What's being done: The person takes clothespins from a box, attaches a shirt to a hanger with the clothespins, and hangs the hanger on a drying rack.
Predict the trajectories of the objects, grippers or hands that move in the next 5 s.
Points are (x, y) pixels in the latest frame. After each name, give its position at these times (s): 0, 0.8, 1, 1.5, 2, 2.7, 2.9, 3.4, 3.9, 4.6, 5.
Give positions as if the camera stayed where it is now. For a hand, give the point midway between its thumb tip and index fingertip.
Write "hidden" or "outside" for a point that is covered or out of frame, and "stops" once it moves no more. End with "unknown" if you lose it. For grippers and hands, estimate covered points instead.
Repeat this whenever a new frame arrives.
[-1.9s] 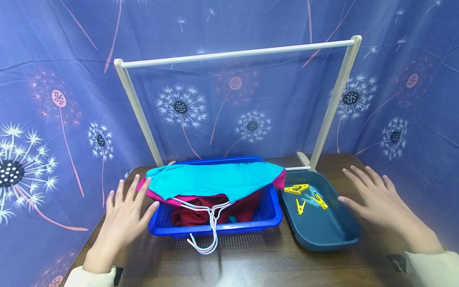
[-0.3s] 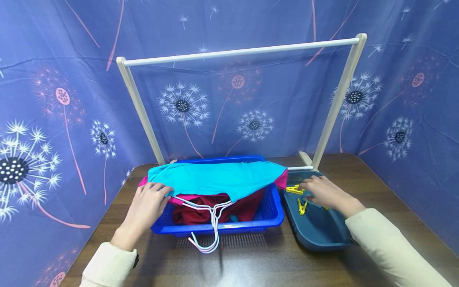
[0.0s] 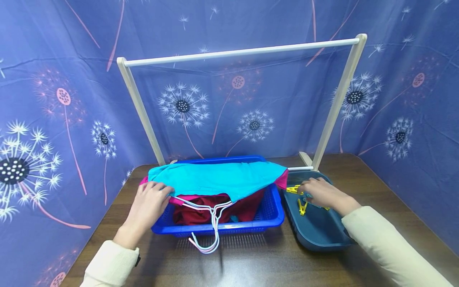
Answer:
turquoise T-shirt: (218, 178) (218, 177) (218, 174) (219, 169) (223, 166) (224, 164) stops
light blue wire hanger: (213, 210) (213, 204) (212, 197) (211, 178) (209, 156) (208, 149) (208, 150) (208, 149) (207, 145) stops
yellow clothespin: (303, 207) (303, 207) (303, 207) (303, 207) (303, 207) (300, 206) (302, 203) (306, 192) (305, 173) (281, 150) (265, 146)
left hand: (174, 195) (173, 191) (171, 188) (169, 179) (170, 169) (170, 167) (170, 167) (169, 168) (170, 165) stops
right hand: (307, 200) (305, 204) (305, 204) (306, 203) (305, 203) (309, 205) (309, 205) (313, 194) (311, 174) (288, 150) (271, 147)

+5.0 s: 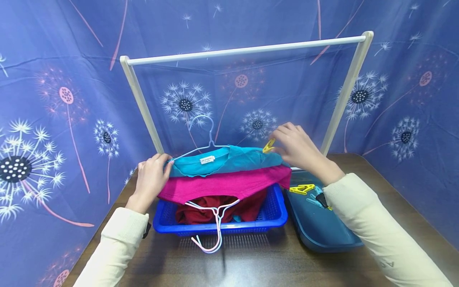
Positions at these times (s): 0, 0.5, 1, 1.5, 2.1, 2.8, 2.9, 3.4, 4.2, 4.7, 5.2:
yellow clothespin: (269, 146) (261, 145) (259, 148) stops
left hand: (174, 161) (176, 160) (176, 160) (176, 159) (177, 159) (177, 159) (177, 159) (179, 155) (181, 154) (164, 163) (159, 165)
right hand: (275, 146) (267, 144) (266, 146) (268, 146) (269, 147) (267, 150) (266, 150) (266, 150) (266, 150) (271, 148) (292, 152)

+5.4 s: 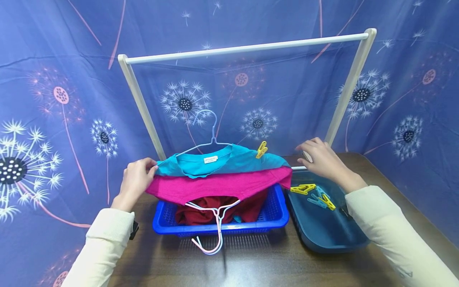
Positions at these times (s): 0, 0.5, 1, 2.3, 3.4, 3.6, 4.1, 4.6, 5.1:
yellow clothespin: (299, 190) (299, 190) (299, 190) (298, 192) (299, 190) (301, 188) (304, 182) (302, 171) (289, 167)
right hand: (303, 156) (312, 174) (310, 186) (309, 194) (308, 191) (307, 189) (309, 182) (307, 174) (293, 168)

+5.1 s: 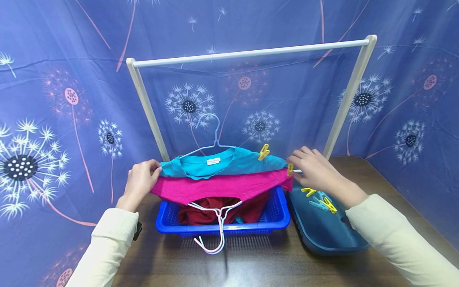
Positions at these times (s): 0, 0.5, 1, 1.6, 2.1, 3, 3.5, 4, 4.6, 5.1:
turquoise T-shirt: (227, 165) (227, 165) (226, 165) (207, 167) (243, 157) (233, 159) stops
yellow clothespin: (290, 168) (265, 169) (241, 165) (213, 162) (194, 156) (171, 155) (170, 157) hidden hidden (169, 161)
right hand: (295, 170) (268, 169) (244, 165) (214, 163) (195, 157) (172, 152) (171, 151) (169, 152) (170, 154) (170, 160)

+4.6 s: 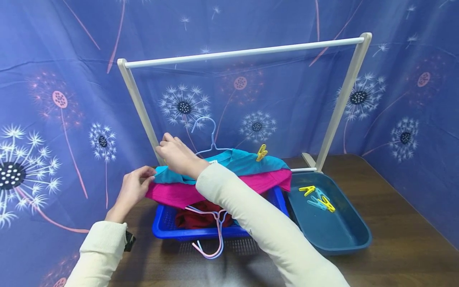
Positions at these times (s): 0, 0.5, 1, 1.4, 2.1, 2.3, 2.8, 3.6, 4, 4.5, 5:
turquoise T-shirt: (231, 162) (231, 162) (232, 158) (237, 156) (221, 168) (223, 167) (223, 166) (222, 166) (223, 163) (226, 154) (231, 144)
light blue wire hanger: (213, 144) (214, 145) (214, 143) (214, 139) (213, 142) (214, 142) (213, 142) (214, 141) (214, 138) (219, 122) (221, 100)
yellow clothespin: (262, 152) (262, 152) (262, 152) (262, 152) (262, 152) (262, 152) (262, 152) (262, 152) (264, 147) (270, 132) (274, 112)
yellow clothespin: hidden (165, 164) (169, 162) (170, 160) (170, 160) (170, 160) (170, 160) (170, 160) (170, 156) (172, 141) (174, 122)
left hand: (156, 176) (156, 175) (156, 175) (156, 175) (157, 174) (157, 174) (157, 173) (158, 172) (158, 169) (160, 154) (162, 137)
right hand: (166, 157) (166, 163) (169, 155) (186, 158) (228, 147) (244, 144) (275, 147) (275, 160) (278, 155) (285, 140) (291, 120)

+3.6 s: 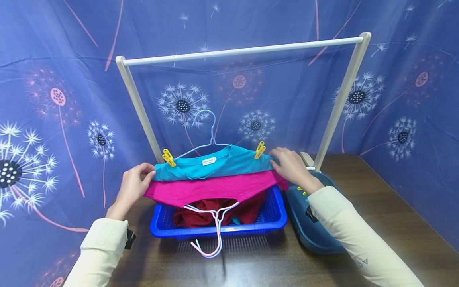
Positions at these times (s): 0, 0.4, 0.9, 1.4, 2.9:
turquoise T-shirt: (221, 165) (222, 161) (224, 153) (230, 143) (261, 120)
light blue wire hanger: (213, 140) (213, 137) (218, 120) (220, 98) (275, 43)
yellow clothespin: (260, 150) (262, 146) (269, 130) (273, 110) (338, 73)
yellow clothespin: (169, 158) (169, 155) (171, 140) (172, 121) (212, 63)
left hand: (157, 171) (157, 167) (159, 153) (161, 135) (194, 78)
right hand: (274, 159) (277, 154) (283, 139) (290, 119) (359, 86)

